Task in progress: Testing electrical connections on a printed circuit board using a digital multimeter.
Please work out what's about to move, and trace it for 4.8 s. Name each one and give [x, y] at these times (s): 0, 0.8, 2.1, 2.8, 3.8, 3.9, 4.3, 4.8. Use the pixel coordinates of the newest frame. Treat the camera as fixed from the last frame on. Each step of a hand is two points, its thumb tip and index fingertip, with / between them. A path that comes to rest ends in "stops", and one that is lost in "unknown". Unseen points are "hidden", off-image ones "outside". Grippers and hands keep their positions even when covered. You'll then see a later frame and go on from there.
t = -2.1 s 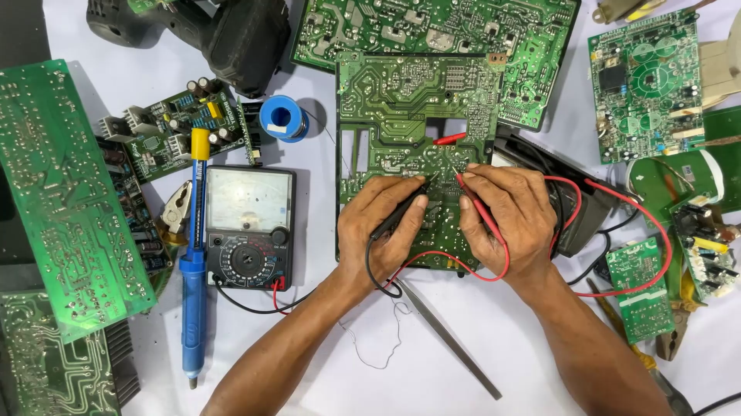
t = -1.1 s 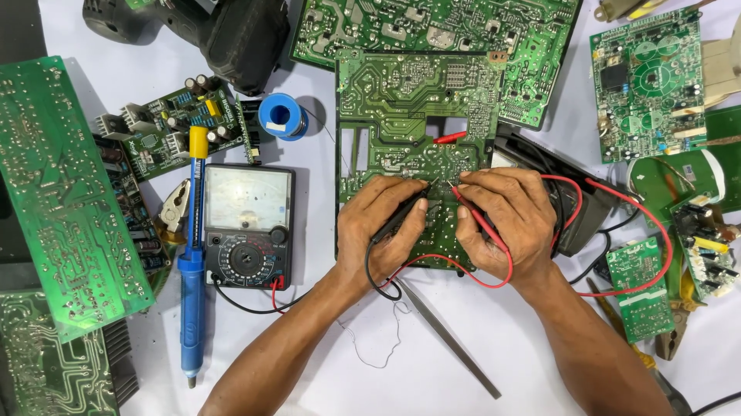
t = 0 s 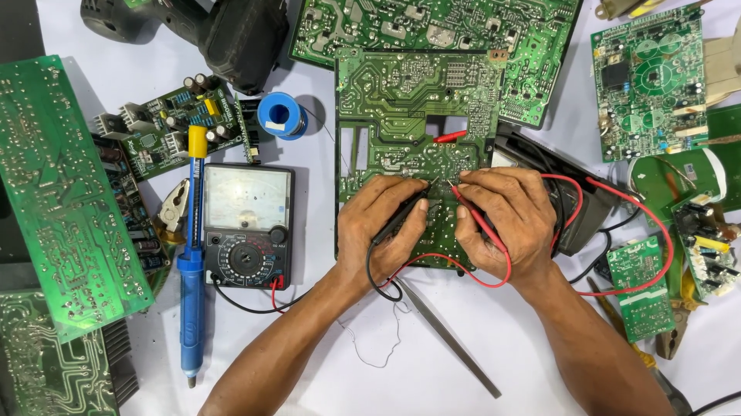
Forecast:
left hand: [424, 198]/[426, 183] [424, 200]/[426, 185] [423, 199]/[426, 185] [425, 199]/[427, 185] [426, 200]/[428, 185] [426, 198]/[428, 183] [426, 199]/[428, 185] [425, 190]/[425, 168]
right hand: [460, 203]/[458, 191] [459, 200]/[455, 188] [460, 196]/[459, 184] [461, 197]/[459, 183] [461, 198]/[459, 182] [460, 198]/[458, 184] [459, 198]/[458, 182] [458, 192]/[460, 174]

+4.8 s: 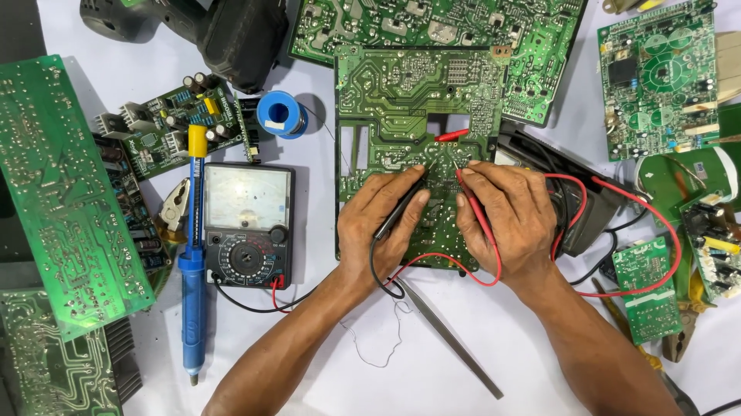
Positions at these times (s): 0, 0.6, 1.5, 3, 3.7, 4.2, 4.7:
left hand: [425, 190]/[425, 168] [428, 189]/[429, 167] [432, 194]/[431, 173] [427, 195]/[426, 178] [417, 193]/[417, 178] [416, 195]/[416, 180] [424, 199]/[424, 182]
right hand: [460, 192]/[462, 173] [461, 189]/[461, 172] [456, 195]/[459, 176] [454, 196]/[457, 177] [449, 198]/[451, 179] [449, 198]/[452, 184] [461, 200]/[463, 190]

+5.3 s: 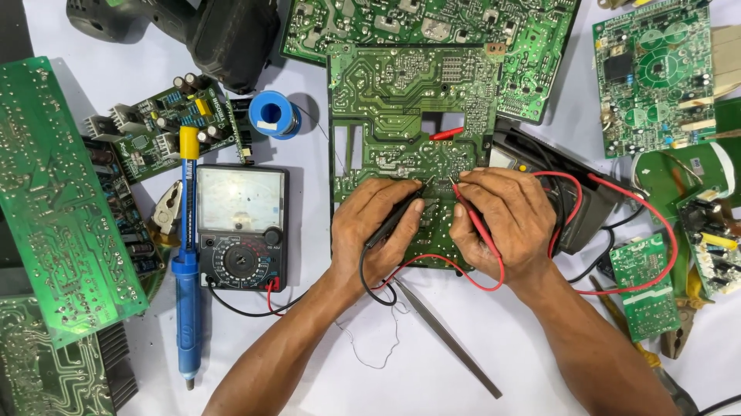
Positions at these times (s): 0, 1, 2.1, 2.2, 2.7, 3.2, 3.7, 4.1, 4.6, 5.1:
right hand: [458, 200]/[458, 189] [457, 205]/[457, 199] [456, 204]/[456, 197] [458, 204]/[457, 197] [456, 205]/[455, 198] [453, 205]/[452, 195] [441, 210]/[439, 195] [451, 206]/[453, 193] [456, 206]/[458, 198] [459, 203]/[461, 195]

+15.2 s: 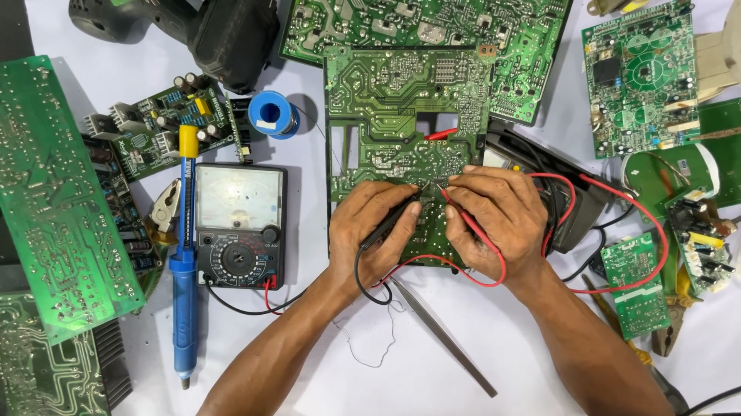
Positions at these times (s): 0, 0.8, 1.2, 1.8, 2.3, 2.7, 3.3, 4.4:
red multimeter probe: [470, 222] [464, 221] [465, 219] [458, 217] [452, 221] [453, 224] [455, 226] [479, 217]
right hand: [448, 202]/[445, 194] [441, 204]/[438, 194] [444, 202]/[439, 190] [435, 204]/[435, 188] [434, 207]/[432, 192] [432, 211]/[431, 195] [433, 210]/[430, 197] [460, 197]/[465, 182]

